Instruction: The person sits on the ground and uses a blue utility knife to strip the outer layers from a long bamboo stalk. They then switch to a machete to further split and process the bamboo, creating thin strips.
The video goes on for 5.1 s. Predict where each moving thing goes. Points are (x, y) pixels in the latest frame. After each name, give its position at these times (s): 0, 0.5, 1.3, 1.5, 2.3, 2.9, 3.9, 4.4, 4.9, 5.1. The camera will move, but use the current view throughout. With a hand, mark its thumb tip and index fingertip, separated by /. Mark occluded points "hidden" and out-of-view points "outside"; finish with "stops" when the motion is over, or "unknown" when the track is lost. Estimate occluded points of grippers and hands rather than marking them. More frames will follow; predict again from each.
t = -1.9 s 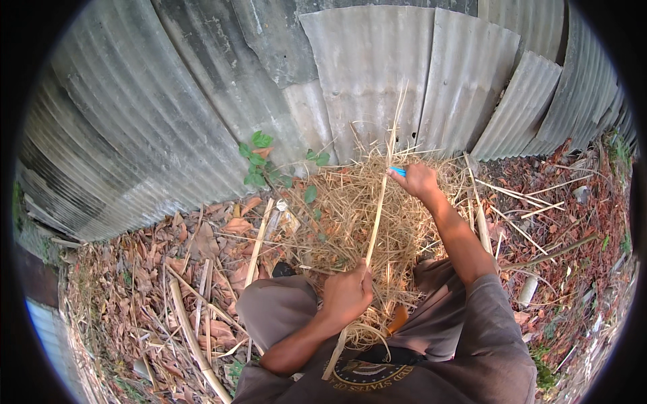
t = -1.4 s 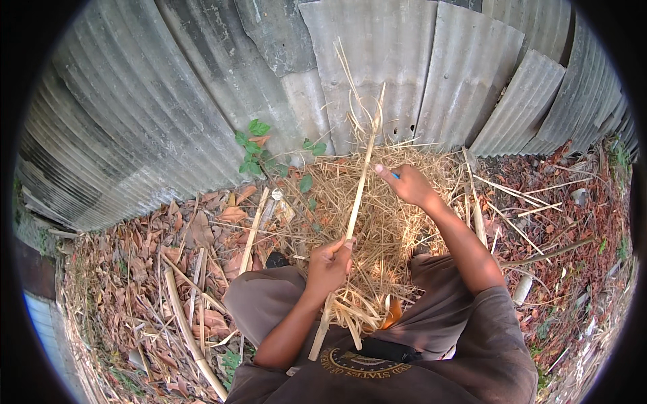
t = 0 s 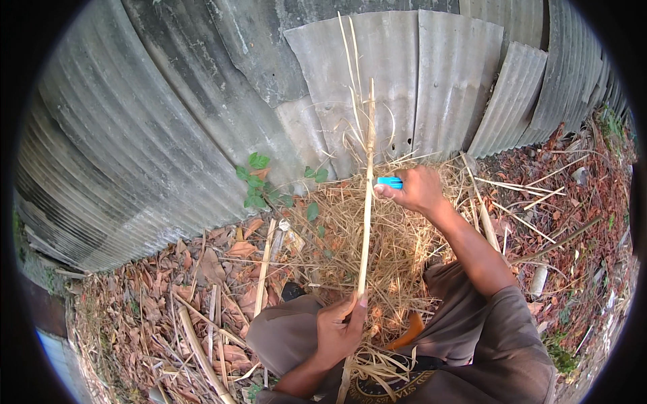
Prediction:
blue utility knife: (390, 183) (398, 167) (380, 245) (385, 212) (371, 239) (391, 201) (382, 223) (380, 220) (381, 225) (381, 227)
left hand: (363, 300)/(367, 291) (368, 307)/(371, 300) (362, 292)/(352, 271) (370, 302)/(363, 281) (361, 285)/(357, 269) (372, 302)/(367, 282) (365, 289)/(365, 271) (364, 298)/(363, 279) (375, 296)/(376, 278) (360, 290)/(358, 273)
right hand: (374, 197)/(405, 193) (384, 169)/(411, 180) (370, 259)/(400, 244) (370, 230)/(402, 219) (363, 252)/(389, 224) (377, 215)/(408, 202) (368, 234)/(397, 223) (367, 235)/(396, 220) (390, 166)/(405, 192) (368, 240)/(394, 234)

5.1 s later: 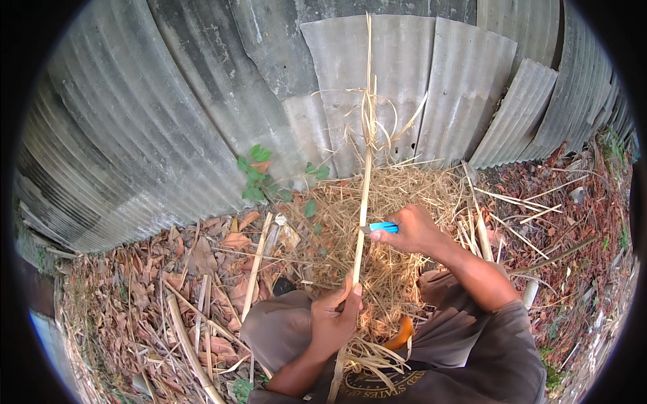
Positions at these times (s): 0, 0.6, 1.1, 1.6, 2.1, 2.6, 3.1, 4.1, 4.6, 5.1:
bamboo strip with curled shavings: (361, 234) (360, 236) (364, 238) (371, 240) (363, 234) (364, 235) (384, 237) (371, 237) (363, 237) (382, 242)
blue utility knife: (383, 227) (375, 241) (385, 206) (398, 190) (382, 234) (381, 234) (413, 171) (392, 208) (389, 206) (410, 175)
left hand: (358, 290)/(358, 272) (360, 302)/(358, 285) (363, 304)/(359, 282) (363, 291)/(362, 269) (359, 293)/(358, 270) (358, 302)/(357, 277) (373, 306)/(373, 280) (363, 307)/(363, 286) (359, 304)/(359, 285) (372, 310)/(374, 301)
right hand: (370, 239)/(395, 236) (366, 248)/(395, 237) (372, 217)/(400, 211) (395, 166)/(407, 202) (369, 250)/(398, 234) (366, 246)/(395, 233) (397, 173)/(424, 181) (377, 217)/(403, 219) (373, 218)/(398, 217) (395, 179)/(422, 186)

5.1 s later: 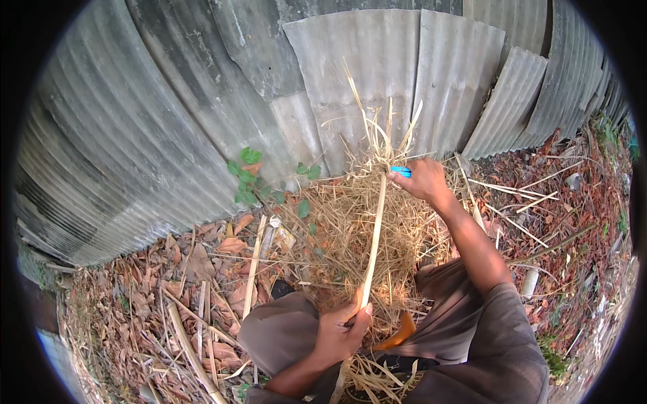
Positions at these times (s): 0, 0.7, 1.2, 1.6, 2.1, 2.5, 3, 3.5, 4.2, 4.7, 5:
bamboo strip with curled shavings: (375, 241) (355, 241) (375, 243) (369, 243) (352, 240) (359, 243) (377, 242) (357, 238) (355, 237) (371, 241) (355, 241)
blue utility knife: (401, 172) (380, 199) (401, 184) (388, 204) (370, 230) (377, 228) (404, 178) (376, 228) (373, 219) (397, 173) (372, 236)
left hand: (369, 310)/(370, 300) (354, 305)/(353, 291) (365, 321)/(364, 297) (363, 305)/(359, 282) (353, 304)/(349, 282) (355, 315)/(350, 291) (366, 315)/(365, 290) (355, 305)/(358, 298) (355, 305)/(355, 290) (367, 317)/(363, 296) (357, 312)/(355, 296)
right hand: (386, 176)/(414, 182) (366, 208)/(396, 205) (380, 195)/(411, 197) (380, 178)/(404, 205) (359, 241)/(389, 227) (364, 240)/(393, 233) (388, 178)/(418, 197) (364, 245)/(392, 230) (365, 239)/(390, 217) (386, 175)/(408, 184) (365, 253)/(392, 235)

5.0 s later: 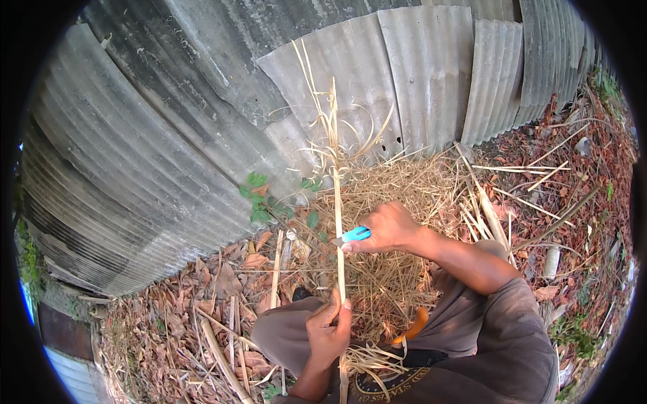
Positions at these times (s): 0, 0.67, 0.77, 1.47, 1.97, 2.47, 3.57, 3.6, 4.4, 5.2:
bamboo strip with curled shavings: (340, 240) (355, 257) (356, 257) (345, 258) (369, 257) (363, 265) (348, 262) (349, 261) (362, 274) (350, 267)
blue utility knife: (357, 234) (374, 188) (375, 185) (362, 254) (391, 176) (380, 202) (365, 247) (367, 245) (378, 206) (371, 233)
left hand: (348, 304)/(345, 290) (360, 323)/(355, 305) (361, 328)/(356, 309) (352, 321)/(355, 309) (370, 323)/(371, 309) (366, 326)/(368, 316) (358, 319)/(354, 300) (358, 318)/(354, 299) (365, 331)/(361, 310) (358, 322)/(360, 308)
right hand: (349, 251)/(378, 232) (358, 205)/(387, 201) (361, 192)/(389, 194) (356, 276)/(382, 250) (375, 186)/(401, 185) (367, 214)/(398, 212) (358, 269)/(386, 246) (358, 267)/(387, 244) (364, 215)/(394, 217) (360, 249)/(388, 232)

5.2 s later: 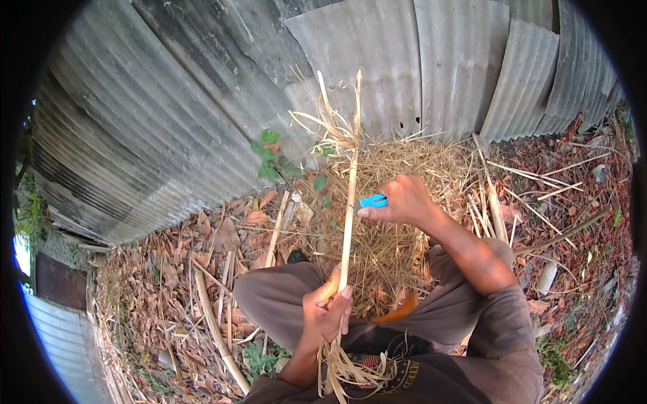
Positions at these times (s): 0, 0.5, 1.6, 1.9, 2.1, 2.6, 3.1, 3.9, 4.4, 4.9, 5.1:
bamboo strip with curled shavings: (348, 230) (352, 228) (348, 225) (347, 225) (347, 226) (361, 232) (349, 231) (359, 229) (355, 229) (367, 221) (376, 225)
blue utility knife: (374, 201) (380, 186) (370, 216) (368, 206) (368, 203) (394, 164) (370, 213) (388, 172) (379, 206) (391, 178) (402, 160)
left hand: (346, 288)/(351, 274) (352, 289)/(355, 278) (348, 291)/(344, 267) (348, 287)/(345, 265) (349, 285)/(347, 266) (355, 298)/(355, 276) (348, 299)/(344, 274) (358, 300)/(354, 273) (355, 303)/(351, 278) (362, 309)/(356, 277) (367, 312)/(363, 280)
right hand: (361, 215)/(392, 204) (366, 201)/(395, 192) (355, 227)/(391, 224) (354, 223)/(386, 211) (355, 217)/(387, 207) (377, 169)/(407, 178) (356, 228)/(387, 217) (372, 182)/(403, 182) (363, 219)/(394, 209) (371, 196)/(399, 186) (384, 166)/(408, 168)

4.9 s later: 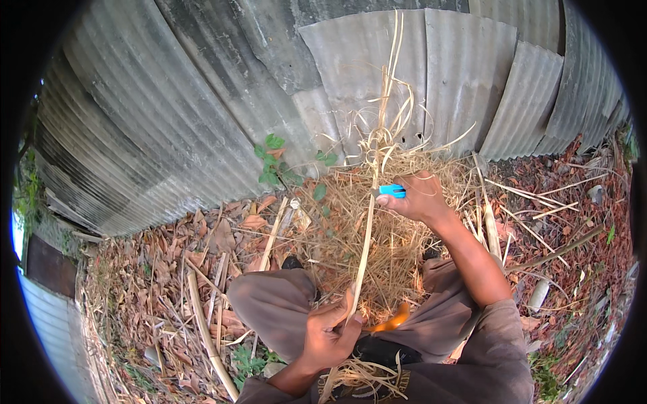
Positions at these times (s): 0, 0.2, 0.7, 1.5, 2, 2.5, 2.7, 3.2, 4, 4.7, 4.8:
bamboo strip with curled shavings: (368, 230) (377, 235) (360, 232) (361, 230) (366, 237) (306, 252) (301, 237) (279, 201) (288, 178) stops
blue utility knife: (392, 191) (404, 174) (380, 220) (382, 201) (400, 168) (448, 213) (519, 281) (432, 329) (441, 351) hidden hidden
left hand: (358, 316)/(354, 284) (363, 319)/(361, 287) (350, 314)/(347, 287) (353, 309)/(350, 278) (354, 305)/(356, 286) (305, 278)/(302, 256) (298, 254)/(295, 234) (243, 195)/(264, 179) (283, 161)/(296, 173) (293, 159)/(296, 159) (293, 158)/(296, 163)
right hand: (373, 207)/(400, 199) (387, 179)/(409, 183) (365, 238)/(393, 223) (365, 218)/(394, 204) (381, 170)/(404, 183) (438, 216)/(448, 231) (511, 281)/(505, 294) (433, 332)/(435, 342) (443, 368)/(445, 373) (465, 363)/(459, 371) (474, 358)/(466, 368)

